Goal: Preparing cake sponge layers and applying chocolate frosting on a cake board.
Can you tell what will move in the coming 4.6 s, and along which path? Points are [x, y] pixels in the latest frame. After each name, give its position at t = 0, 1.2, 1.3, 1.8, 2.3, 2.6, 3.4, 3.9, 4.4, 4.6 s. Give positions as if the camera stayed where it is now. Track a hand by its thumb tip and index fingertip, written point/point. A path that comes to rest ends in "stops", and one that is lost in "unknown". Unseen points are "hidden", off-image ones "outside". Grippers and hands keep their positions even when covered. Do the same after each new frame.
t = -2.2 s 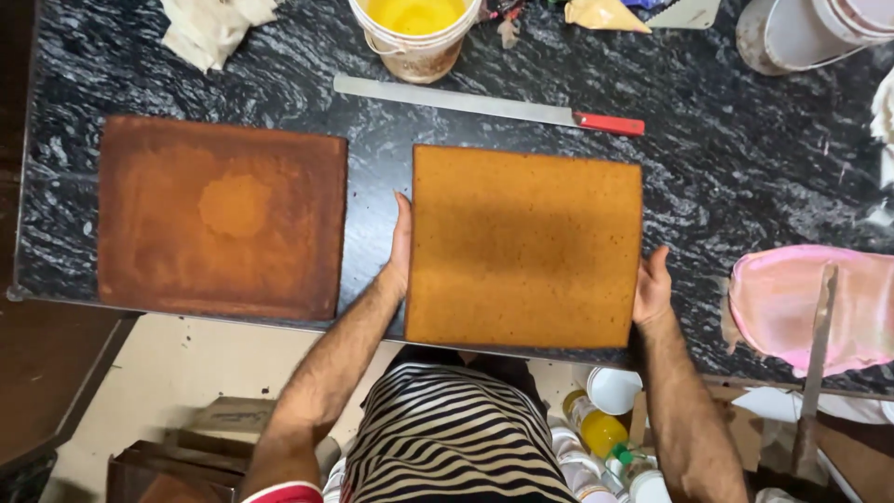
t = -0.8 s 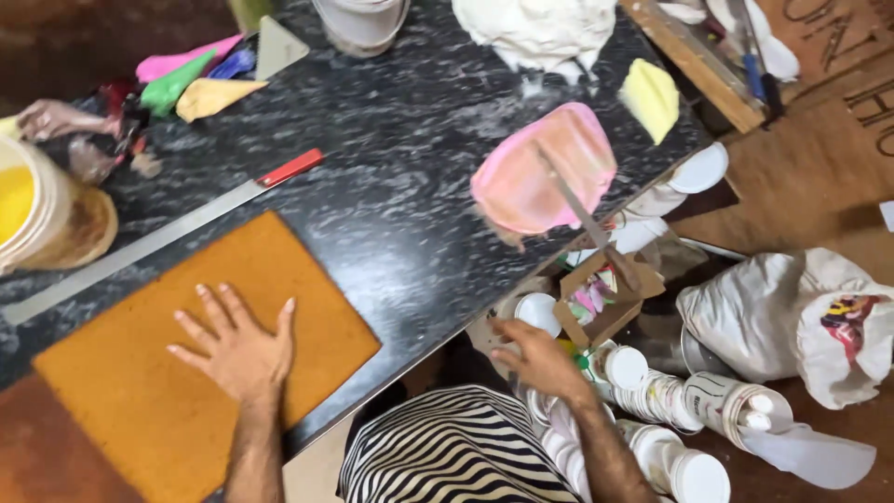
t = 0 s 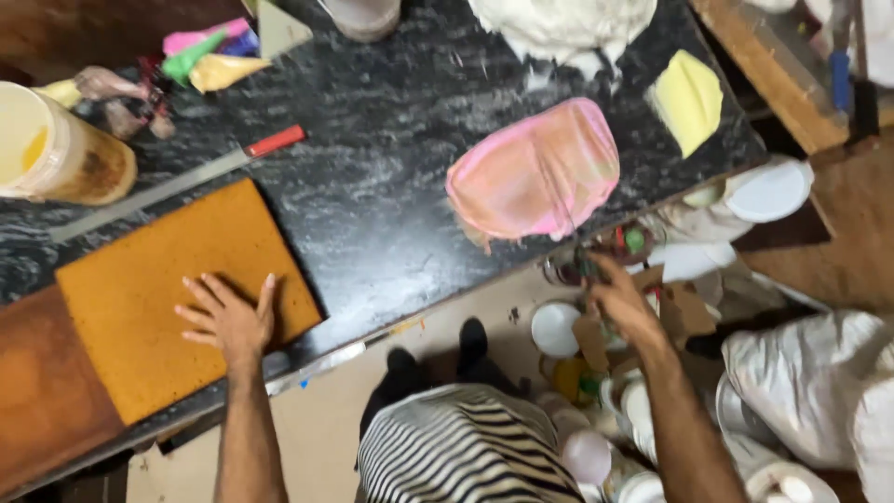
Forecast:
wooden-handled palette knife: [578, 245] [453, 304] [449, 316] [703, 186] [716, 73] [708, 33] [655, 146] [625, 210] [717, 64] outside
left hand: [269, 277]/[201, 272] [401, 327]/[388, 310] [398, 324]/[390, 309] [417, 324]/[406, 307] [412, 318]/[403, 304] [411, 314]/[402, 301] [415, 322]/[404, 307] [411, 322]/[400, 305] [414, 322]/[403, 305] [426, 327]/[409, 311]
right hand: [587, 287]/[587, 250] [480, 339]/[464, 348] [482, 353]/[467, 364] [664, 241]/[671, 235] [728, 139]/[720, 109] [746, 63]/[708, 48] [682, 173]/[663, 156] [641, 259]/[637, 231] [783, 95]/[729, 73] outside

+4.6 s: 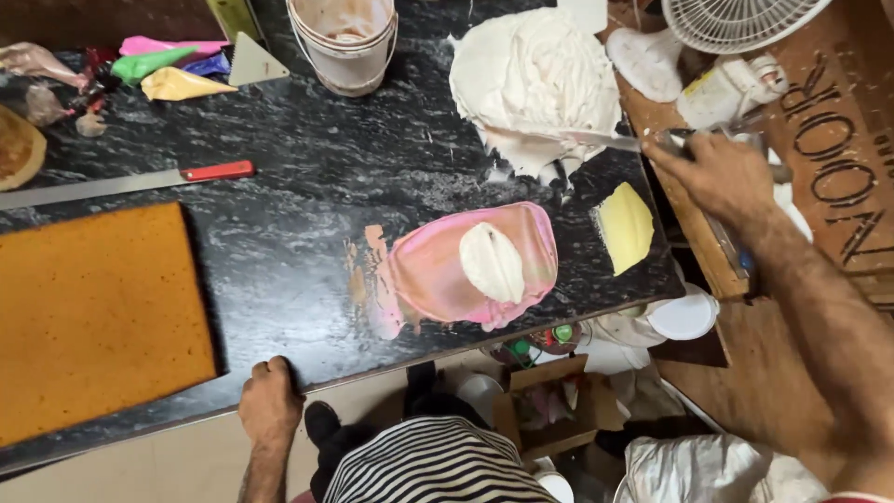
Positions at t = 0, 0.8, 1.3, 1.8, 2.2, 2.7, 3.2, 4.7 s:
wooden-handled palette knife: [615, 141] [555, 229] [512, 288] [580, 283] [620, 174] [590, 213] [543, 289] [342, 353]
left hand: [294, 392]/[279, 372] [291, 381]/[282, 363] [275, 384]/[266, 365] [278, 386]/[269, 365] [279, 390]/[269, 371] [294, 391]/[284, 373] [277, 399]/[255, 373] [260, 382]/[254, 365]
right hand: [691, 165]/[642, 152] [573, 248]/[563, 227] [519, 346]/[520, 314] [616, 357]/[608, 317] [697, 218]/[659, 189] [604, 236]/[600, 211] [564, 332]/[559, 298] [360, 389]/[361, 357]

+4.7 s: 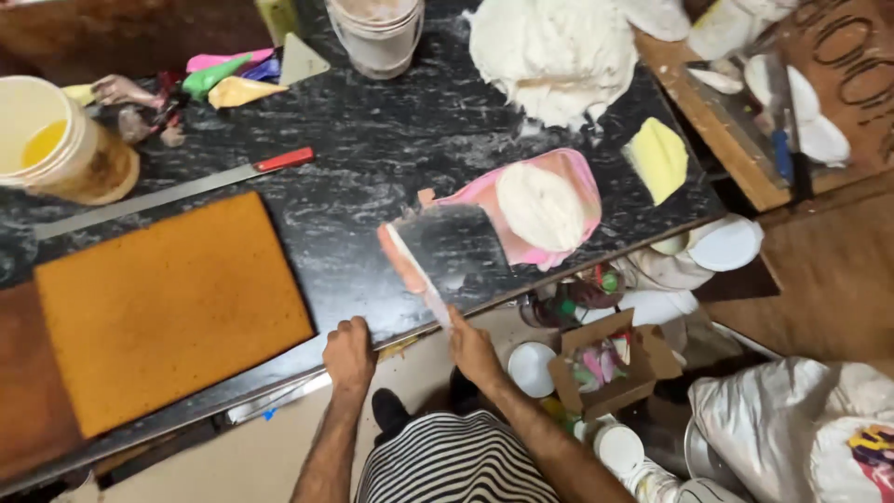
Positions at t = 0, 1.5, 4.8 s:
wooden-handled palette knife: [433, 300] [549, 231] [620, 167]
left hand: [366, 341]/[359, 325] [363, 338]/[360, 326] [383, 350]/[374, 344]
right hand: [456, 327]/[450, 301] [565, 273]/[551, 245] [720, 154]/[705, 133]

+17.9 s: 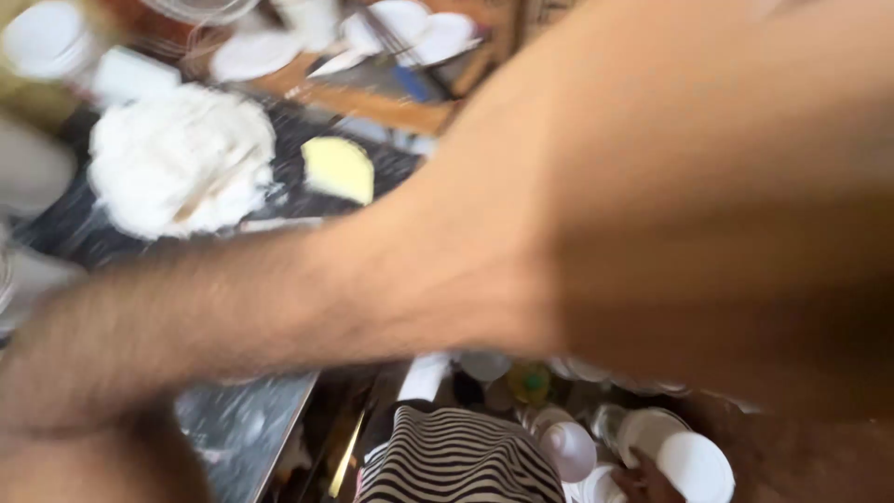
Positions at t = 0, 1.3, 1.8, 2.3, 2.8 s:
cocoa powder packet: hidden [450, 259] [365, 315] [299, 318] [294, 311]
left hand: [574, 160]/[612, 98] [397, 470]/[380, 466] [383, 335]/[365, 304] [333, 320]/[344, 299] [314, 315]/[323, 294]
right hand: [622, 501]/[633, 474] [463, 255]/[473, 253] [318, 287]/[323, 274] [226, 306]/[230, 297] [213, 294]/[217, 282]

